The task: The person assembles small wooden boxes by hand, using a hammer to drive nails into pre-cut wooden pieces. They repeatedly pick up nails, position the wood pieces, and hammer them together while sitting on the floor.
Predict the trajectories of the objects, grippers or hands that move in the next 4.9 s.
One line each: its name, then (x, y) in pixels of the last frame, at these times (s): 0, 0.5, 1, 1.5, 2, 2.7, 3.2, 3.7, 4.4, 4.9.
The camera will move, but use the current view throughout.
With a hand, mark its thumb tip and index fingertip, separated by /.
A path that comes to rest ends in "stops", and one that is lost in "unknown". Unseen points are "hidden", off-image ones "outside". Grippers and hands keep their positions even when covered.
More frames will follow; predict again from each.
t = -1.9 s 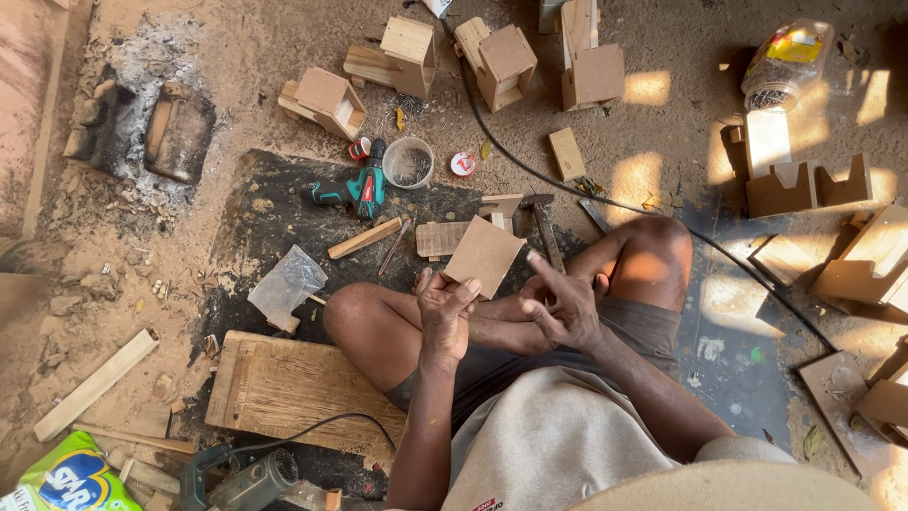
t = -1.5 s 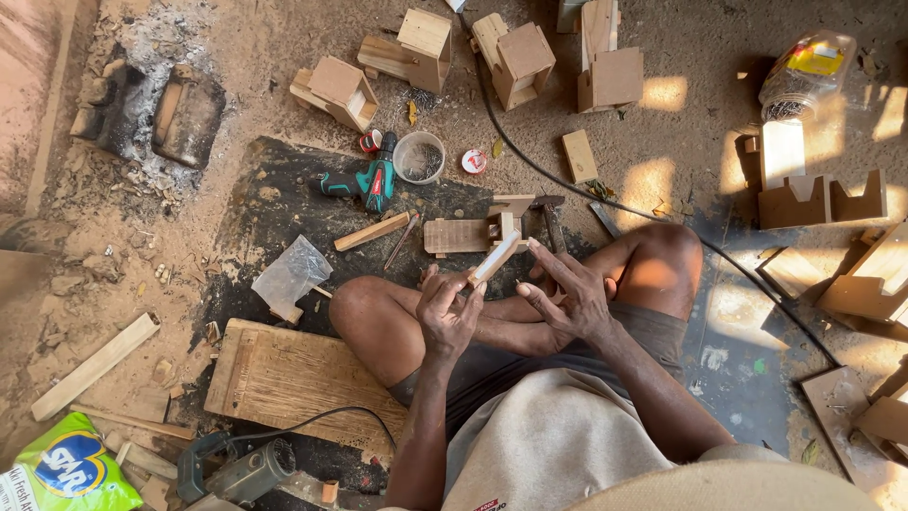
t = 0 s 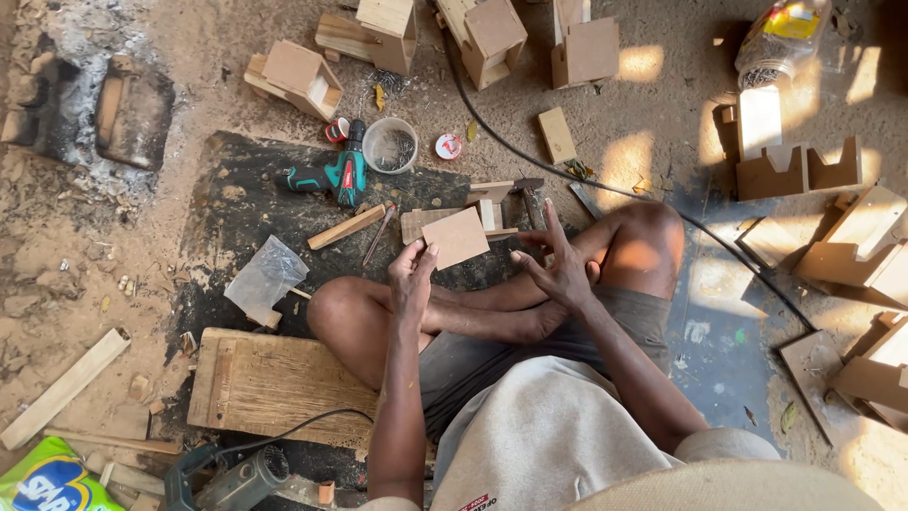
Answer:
square MDF panel: (455, 237) (482, 205) (481, 200) (483, 200) (485, 200) (486, 197) (488, 202) (489, 207) (501, 251) (489, 250)
left hand: (435, 246)/(438, 242) (463, 208)/(466, 205) (462, 204)/(461, 201) (464, 207)/(458, 201) (479, 218)/(462, 196) (479, 215)/(461, 195) (480, 222)/(461, 201) (482, 224)/(460, 200) (481, 225)/(487, 247) (473, 238)/(479, 247)
right hand: (515, 257)/(555, 200) (505, 228)/(542, 184) (507, 222)/(538, 185) (510, 220)/(538, 188) (510, 220)/(539, 188) (498, 232)/(520, 142) (501, 233)/(517, 147) (503, 239)/(511, 157) (519, 276)/(516, 217) (514, 261)/(506, 225)

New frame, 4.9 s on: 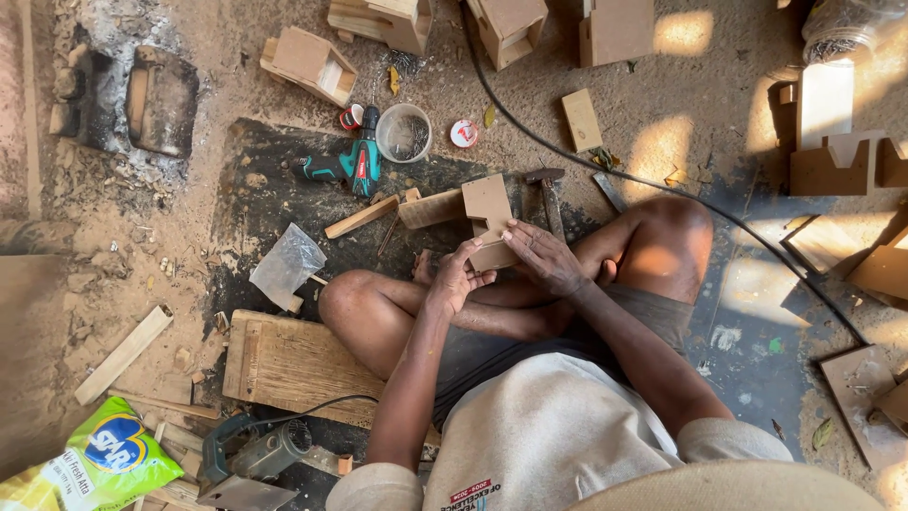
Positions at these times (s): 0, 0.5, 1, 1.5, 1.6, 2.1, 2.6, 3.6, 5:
square MDF panel: (492, 255) (486, 238) (483, 249) (481, 257) (480, 258) hidden hidden hidden hidden
partly assembled wooden box with notched sides: (475, 209) (472, 188) (472, 200) (472, 209) (471, 210) (466, 208) (462, 206) stops
left hand: (476, 242)/(485, 248) (473, 226)/(479, 227) (468, 236)/(472, 234) (469, 245)/(472, 244) (468, 246)/(470, 244) (464, 243)/(467, 241) (470, 260)/(468, 238) (461, 255)/(462, 247) (458, 256)/(464, 245)
right hand: (517, 267)/(506, 234) (505, 254)/(502, 219) (496, 233)/(533, 186) (488, 244)/(529, 189) (487, 245)/(530, 190) (479, 243)/(518, 192) (487, 243)/(510, 206) (480, 256)/(477, 242) (480, 256)/(477, 241)

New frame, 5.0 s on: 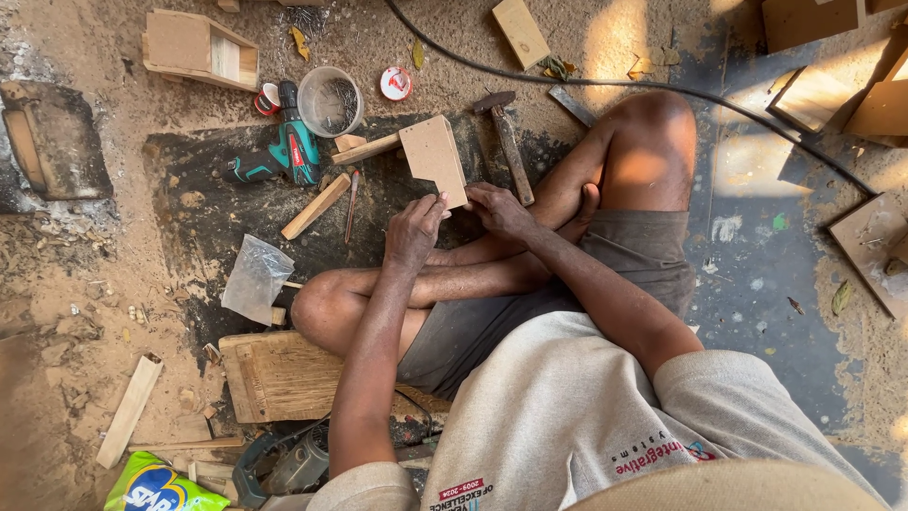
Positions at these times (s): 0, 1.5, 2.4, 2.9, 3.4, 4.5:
small metal nail: hidden hidden hidden hidden (427, 185) (450, 201)
left hand: (440, 210)/(443, 196) (373, 146)/(367, 136) (338, 84)/(337, 82) (333, 80)/(336, 78) (427, 188)/(426, 180) (443, 208)/(441, 195)
right hand: (463, 204)/(455, 188) (467, 191)/(482, 157) (459, 180)/(476, 151) (459, 182)/(476, 153) (462, 194)/(480, 162) (461, 195)/(480, 162)

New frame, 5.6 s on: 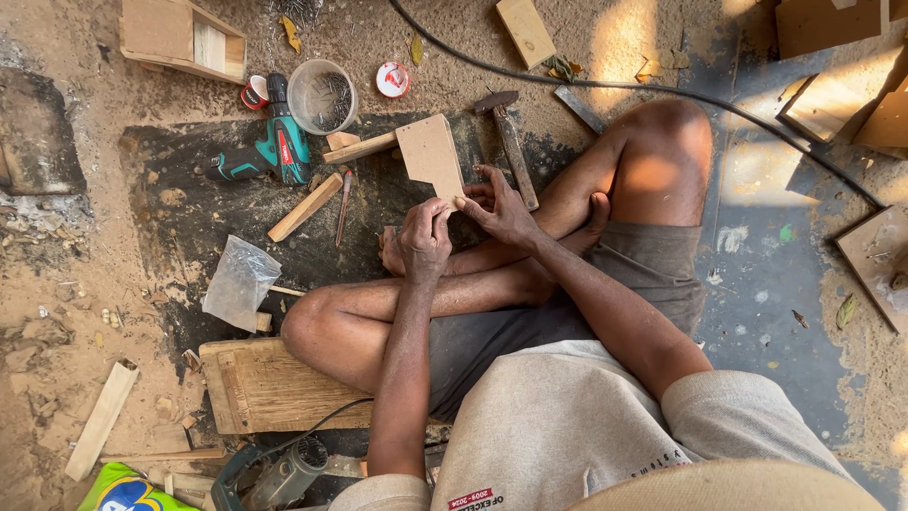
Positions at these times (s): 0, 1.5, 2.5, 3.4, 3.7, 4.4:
hammer with wooden handle: (509, 141) (522, 150) (503, 209) (500, 208) (500, 208) (511, 137)
right hand: (460, 202)/(479, 167) (533, 206)/(543, 161) (530, 243)/(527, 200) (535, 239)/(528, 198) (533, 236)/(527, 196) (513, 170)/(532, 137)

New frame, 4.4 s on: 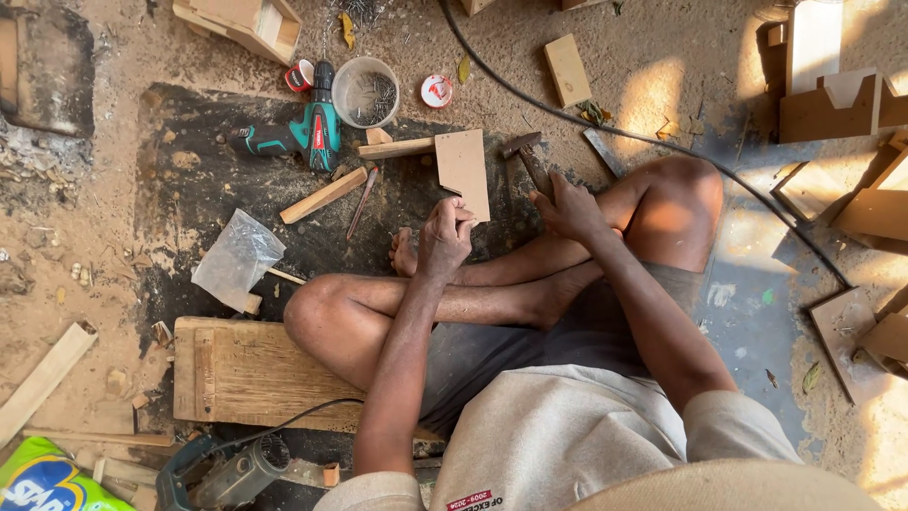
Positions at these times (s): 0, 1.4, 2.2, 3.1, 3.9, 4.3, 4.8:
left hand: (470, 218)/(462, 205) (461, 226)/(467, 216) (450, 228)/(467, 217) stops
right hand: (532, 195)/(554, 168) (476, 227)/(470, 213) (472, 227)/(467, 213) (475, 227)/(470, 211) (482, 213)/(473, 212) (483, 213)/(475, 215) (487, 214)/(479, 206)

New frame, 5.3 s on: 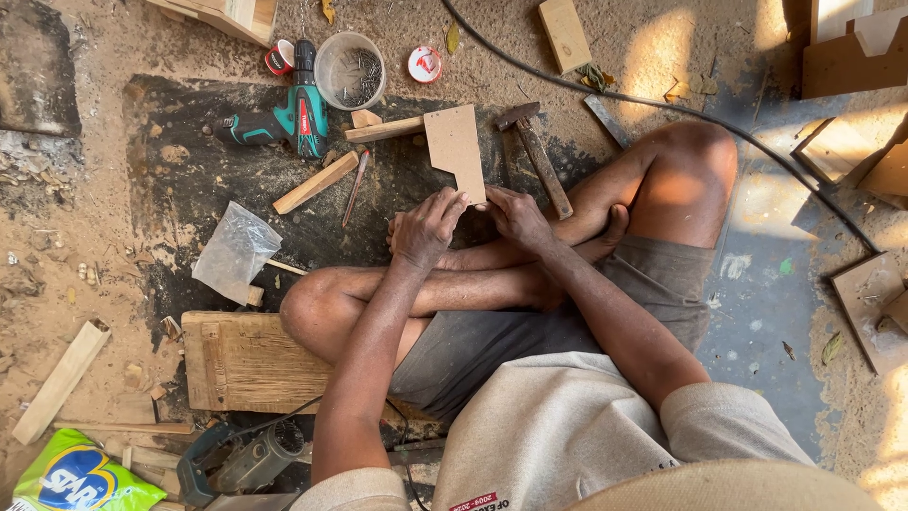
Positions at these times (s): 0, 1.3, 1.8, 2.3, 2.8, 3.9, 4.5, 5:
hammer with wooden handle: (535, 150) (535, 138) (518, 196) (512, 212) (511, 202) (506, 208) (511, 203) (527, 181)
right hand: (483, 204)/(475, 185) (541, 170)/(560, 150) (542, 235)/(545, 185) (540, 242)/(533, 204) (547, 234)/(538, 197) (545, 237)/(529, 202) (554, 235)/(535, 193) (543, 215)/(550, 169)

